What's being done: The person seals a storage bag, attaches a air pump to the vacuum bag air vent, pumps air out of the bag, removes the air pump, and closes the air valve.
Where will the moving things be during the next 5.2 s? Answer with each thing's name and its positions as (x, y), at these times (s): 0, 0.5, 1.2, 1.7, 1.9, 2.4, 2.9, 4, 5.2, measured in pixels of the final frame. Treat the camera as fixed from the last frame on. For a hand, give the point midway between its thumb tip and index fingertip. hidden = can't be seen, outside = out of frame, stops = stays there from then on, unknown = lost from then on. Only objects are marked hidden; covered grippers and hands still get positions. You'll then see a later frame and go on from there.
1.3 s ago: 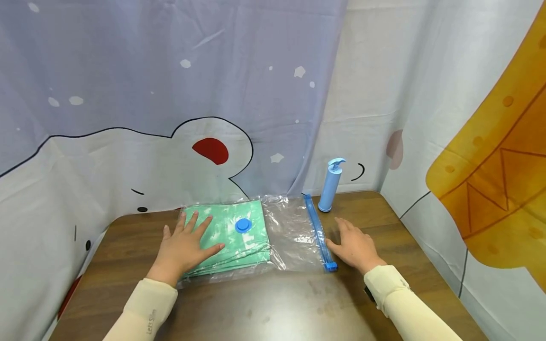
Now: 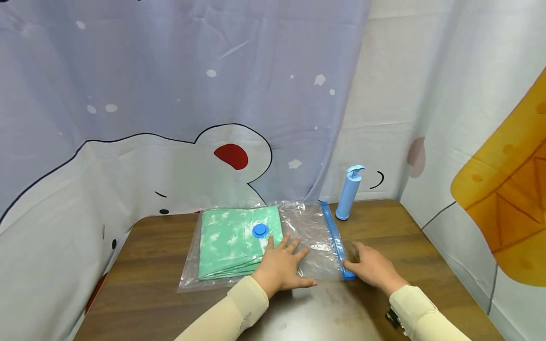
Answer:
small blue slider clip: (349, 276) (349, 276) (348, 273) (349, 266) (349, 262) (348, 259) (346, 257) (345, 255) (344, 252)
left hand: (310, 261) (323, 271) (325, 276) (326, 265) (328, 265) (332, 266) (331, 263) (331, 257) (334, 258)
right hand: (342, 248) (343, 255) (343, 262) (343, 259) (343, 255) (342, 253) (342, 251) (340, 248) (340, 247)

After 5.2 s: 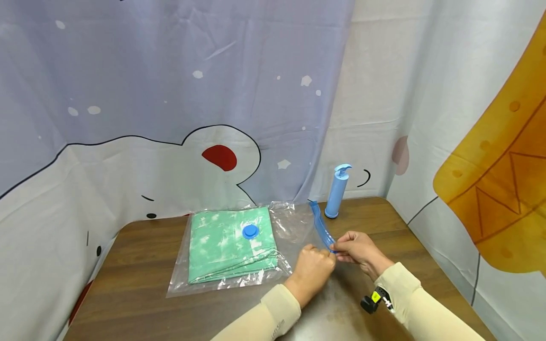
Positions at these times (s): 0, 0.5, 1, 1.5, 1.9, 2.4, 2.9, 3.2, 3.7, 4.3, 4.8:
small blue slider clip: (334, 249) (333, 246) (331, 246) (331, 242) (329, 238) (327, 236) (325, 236) (325, 235) (324, 233) stops
left hand: (324, 256) (324, 255) (315, 257) (318, 258) (317, 254) (317, 259) (317, 259) (316, 261) (315, 263) stops
right hand: (330, 244) (327, 242) (327, 243) (327, 240) (324, 236) (322, 234) (321, 233) (320, 233) (319, 231) (318, 229) (318, 227)

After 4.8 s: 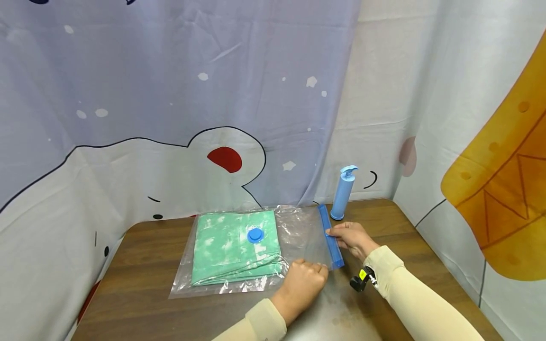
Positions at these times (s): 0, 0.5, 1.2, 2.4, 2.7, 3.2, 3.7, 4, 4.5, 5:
small blue slider clip: (329, 232) (329, 230) (328, 229) (326, 224) (326, 223) (326, 222) stops
left hand: (319, 268) (318, 271) (318, 273) (318, 273) (318, 275) (317, 274) (317, 276) stops
right hand: (324, 230) (324, 229) (323, 227) (321, 223) (321, 223) (321, 221) (321, 220) stops

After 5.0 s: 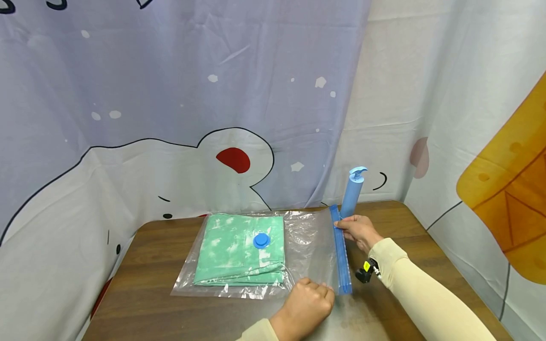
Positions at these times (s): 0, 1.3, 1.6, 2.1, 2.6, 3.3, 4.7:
small blue slider clip: (337, 224) (335, 218) (334, 216) (335, 214) (335, 211) (333, 208) (324, 208)
left hand: (323, 289) (323, 292) (321, 293) (321, 295) (322, 300) (319, 302) (284, 257)
right hand: (332, 223) (331, 216) (332, 214) (331, 213) (333, 209) (330, 207) (321, 225)

